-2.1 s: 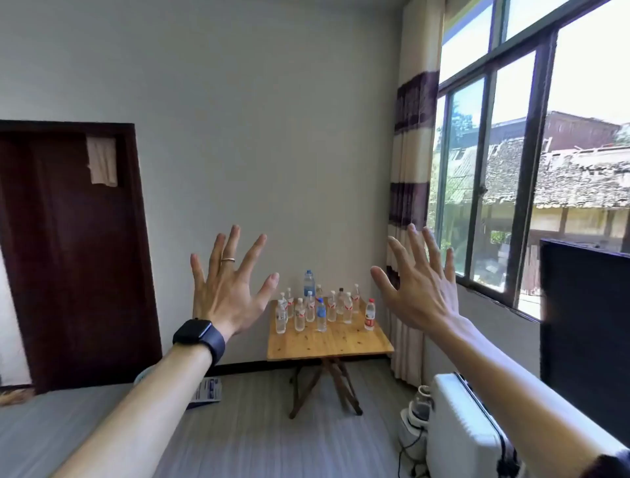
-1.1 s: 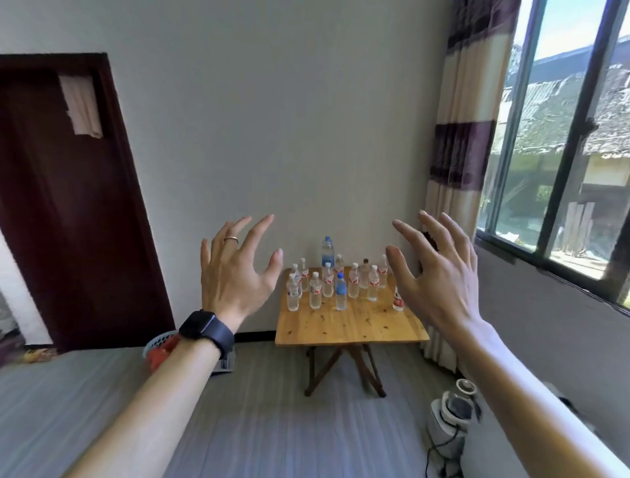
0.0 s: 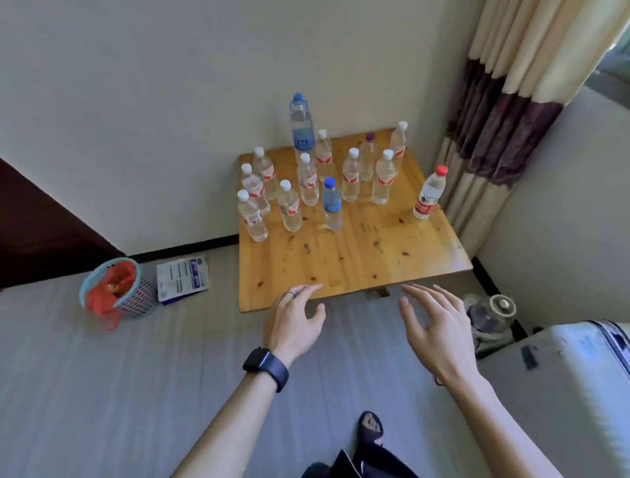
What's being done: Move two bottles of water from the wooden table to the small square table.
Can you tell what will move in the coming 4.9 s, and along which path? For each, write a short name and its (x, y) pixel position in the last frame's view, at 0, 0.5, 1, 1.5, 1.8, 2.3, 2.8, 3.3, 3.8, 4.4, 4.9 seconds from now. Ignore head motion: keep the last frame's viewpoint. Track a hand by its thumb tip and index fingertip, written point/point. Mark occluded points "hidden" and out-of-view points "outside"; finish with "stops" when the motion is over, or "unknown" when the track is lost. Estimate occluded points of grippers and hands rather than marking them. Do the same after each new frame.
small water bottle with blue cap: (332, 205) (332, 205) (330, 206) (332, 211) (342, 222) (349, 229) (353, 227) (397, 229) (546, 457) hidden hidden
water bottle with red cap: (430, 193) (430, 193) (430, 193) (424, 202) (385, 224) (379, 227) (378, 229) (441, 262) outside hidden hidden
left hand: (321, 305)/(322, 287) (332, 217)/(328, 209) (343, 199)/(327, 187) (347, 193)/(335, 186) (359, 203)/(345, 198) (366, 215)/(349, 197) (366, 213)/(358, 203) (404, 223)/(409, 207) outside/(584, 471) unknown
right hand: (405, 303)/(402, 292) (391, 218)/(396, 212) (419, 191)/(445, 192) (419, 184)/(430, 181) (382, 207)/(386, 201) (370, 215)/(380, 195) (368, 216)/(378, 206) (422, 237)/(446, 230) outside unknown

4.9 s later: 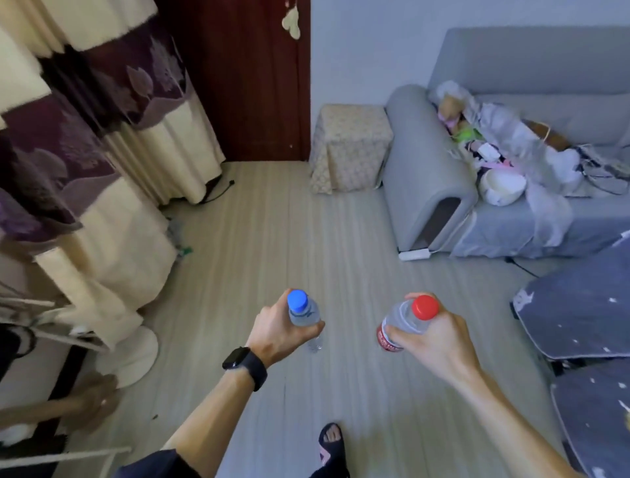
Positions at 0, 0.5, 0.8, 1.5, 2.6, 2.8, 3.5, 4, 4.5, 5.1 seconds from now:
small water bottle with blue cap: (304, 313) (310, 179) (316, 120) (344, 62) (358, 86) (357, 87) (373, 78) (372, 79) (372, 73) (372, 73)
water bottle with red cap: (406, 321) (377, 174) (368, 117) (378, 63) (378, 91) (378, 91) (383, 74) stops
left hand: (319, 324)/(306, 308) (319, 190)/(309, 189) (323, 134)/(316, 130) (350, 72)/(344, 71) (364, 95)/(356, 93) (363, 98)/(355, 93) (375, 85)/(370, 82) (376, 88)/(367, 84) (370, 83)/(365, 78) (331, 40)/(327, 41)
right hand: (387, 331)/(406, 310) (367, 184)/(377, 176) (359, 130)/(368, 122) (372, 74)/(379, 70) (372, 99)/(381, 97) (372, 97)/(383, 99) (378, 82)/(385, 80) (377, 85)/(384, 81) (377, 82)/(384, 82) (351, 25)/(350, 28)

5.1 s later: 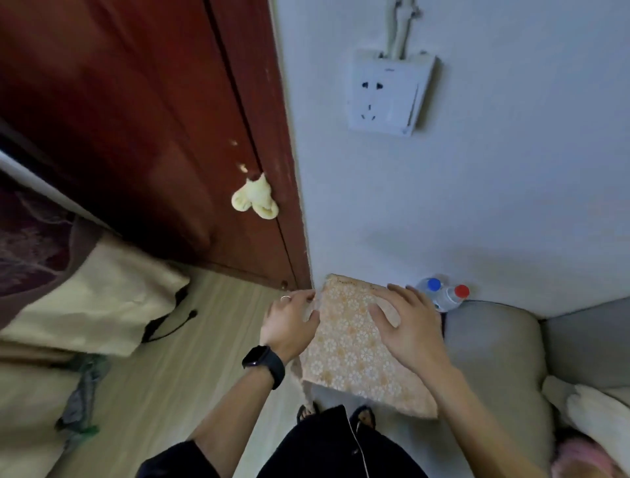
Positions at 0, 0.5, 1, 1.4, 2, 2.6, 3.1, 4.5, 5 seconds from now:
left hand: (315, 310)/(313, 290) (105, 452)/(88, 439) unknown
right hand: (372, 305)/(373, 295) (177, 376)/(178, 359) outside unknown

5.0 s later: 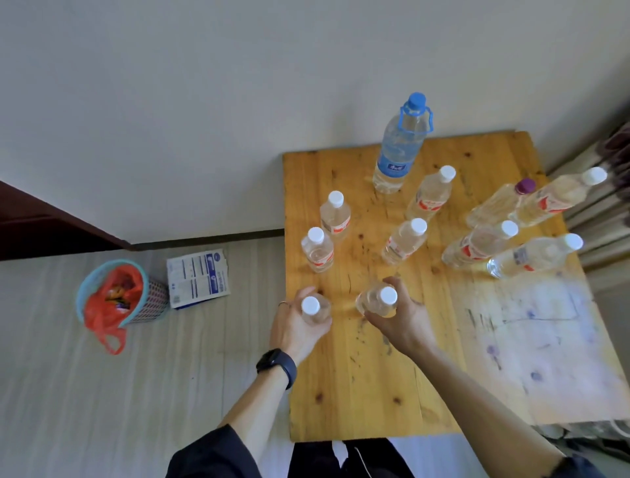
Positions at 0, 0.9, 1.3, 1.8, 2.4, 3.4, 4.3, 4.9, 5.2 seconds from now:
water bottle with white cap and red label: (315, 309) (320, 339) (335, 341) outside hidden hidden hidden hidden hidden
water bottle with white cap and red label: (378, 300) (375, 349) (398, 384) outside hidden hidden hidden hidden hidden
left hand: (336, 317)/(315, 289) (347, 352)/(329, 319) (354, 362)/(344, 335) outside unknown
right hand: (367, 315)/(384, 284) (353, 359)/(376, 325) (375, 391)/(405, 370) outside unknown

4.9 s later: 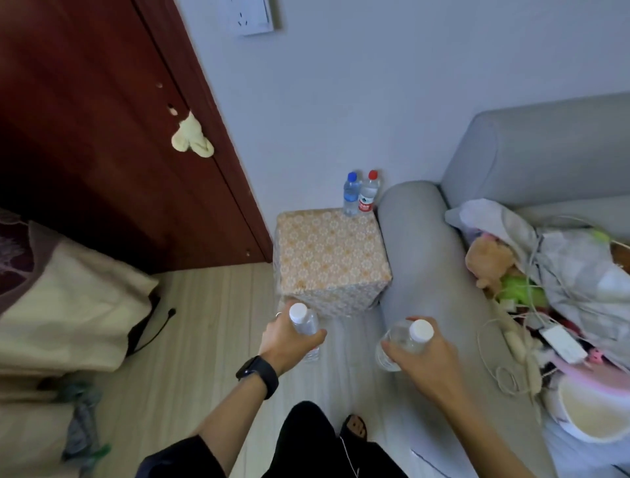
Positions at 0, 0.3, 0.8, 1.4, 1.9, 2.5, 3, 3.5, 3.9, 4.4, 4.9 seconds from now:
water bottle with white cap and red label: (305, 324) (327, 258) (350, 224) (355, 203) (354, 202) (354, 203) (352, 199) (352, 199) hidden hidden hidden
water bottle with white cap and red label: (404, 344) (389, 264) (383, 229) (372, 200) (372, 199) (371, 198) (369, 199) (369, 199) hidden hidden hidden
left hand: (324, 330)/(307, 317) (344, 253)/(328, 251) (362, 221)/(349, 218) (367, 204)/(349, 199) (364, 202)/(347, 198) (364, 204)/(348, 201) (356, 197)/(343, 191) (267, 192)/(259, 193) (216, 304)/(206, 317) outside unknown
right hand: (385, 344)/(406, 326) (376, 260)/(391, 253) (373, 220)/(380, 224) (366, 197)/(372, 191) (366, 198)/(371, 196) (364, 197)/(371, 191) (375, 193)/(382, 187) (316, 181)/(310, 180) (246, 251)/(235, 255) outside unknown

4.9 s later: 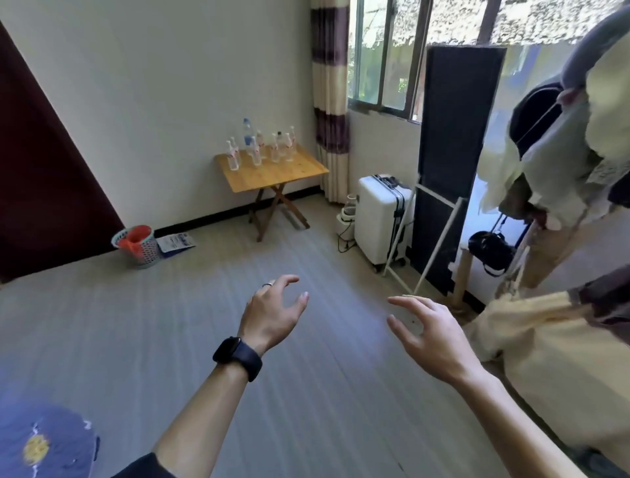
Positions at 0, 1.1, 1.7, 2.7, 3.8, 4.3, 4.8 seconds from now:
left hand: (305, 292)/(298, 279) (267, 154)/(264, 151) (269, 136)/(267, 135) (271, 134)/(269, 134) (279, 142)/(274, 142) (280, 147)/(273, 147) (282, 149)/(278, 149)
right hand: (389, 319)/(388, 299) (307, 150)/(306, 146) (300, 128)/(299, 126) (289, 128)/(291, 129) (286, 141)/(291, 140) (284, 146)/(289, 145) (283, 147)/(289, 145)

